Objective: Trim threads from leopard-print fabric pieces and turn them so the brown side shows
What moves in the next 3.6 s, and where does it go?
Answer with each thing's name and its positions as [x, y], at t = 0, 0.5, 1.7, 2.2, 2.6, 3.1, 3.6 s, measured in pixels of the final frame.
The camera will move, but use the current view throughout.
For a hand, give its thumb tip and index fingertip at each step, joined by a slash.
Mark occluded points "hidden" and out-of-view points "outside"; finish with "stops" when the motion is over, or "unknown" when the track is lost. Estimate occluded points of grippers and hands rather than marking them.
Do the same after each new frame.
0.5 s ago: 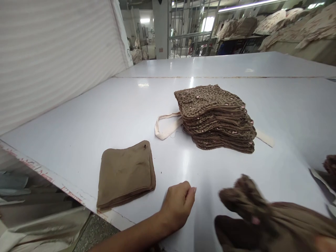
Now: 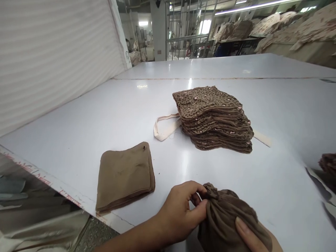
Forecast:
leopard-print and brown fabric piece: [228, 220] [227, 223] [208, 221] [206, 218] [214, 226] [208, 221] [204, 223]
left hand: [208, 204]/[212, 199] [218, 211]/[219, 213] [210, 208]/[203, 197] [198, 194]/[207, 193] [201, 202]/[206, 205] [204, 202]/[201, 193] [200, 193]/[201, 204]

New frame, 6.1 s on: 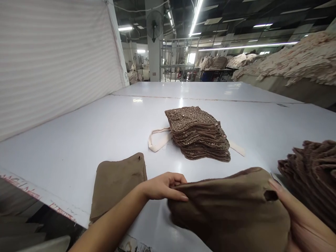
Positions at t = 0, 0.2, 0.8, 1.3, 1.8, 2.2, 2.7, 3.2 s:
leopard-print and brown fabric piece: [231, 210] [196, 209] [183, 201] [185, 194] [195, 200] [193, 196] [187, 202] [192, 201]
left hand: [190, 199]/[189, 193] [179, 187]/[174, 179] [179, 178]/[176, 171] [184, 176]/[179, 171] [188, 176]/[196, 185] [186, 173]/[188, 180] [185, 179]/[183, 185] [190, 186]/[184, 182]
right hand: [264, 183]/[246, 173] [232, 193]/[232, 186] [190, 191]/[186, 185] [193, 190]/[192, 180] [202, 180]/[201, 187] [201, 191]/[202, 193] [202, 184]/[200, 191] [206, 183]/[197, 180]

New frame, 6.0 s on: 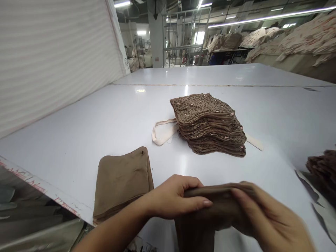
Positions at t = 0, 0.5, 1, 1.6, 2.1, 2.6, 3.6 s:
leopard-print and brown fabric piece: [213, 213] [236, 211] [209, 217] [205, 215] [207, 197] [205, 201] [201, 216]
left hand: [209, 205]/[207, 203] [199, 184]/[200, 182] [214, 196]/[206, 195] [215, 197]/[208, 202] [208, 193]/[205, 197] [209, 200]/[207, 198] [209, 198]/[208, 200]

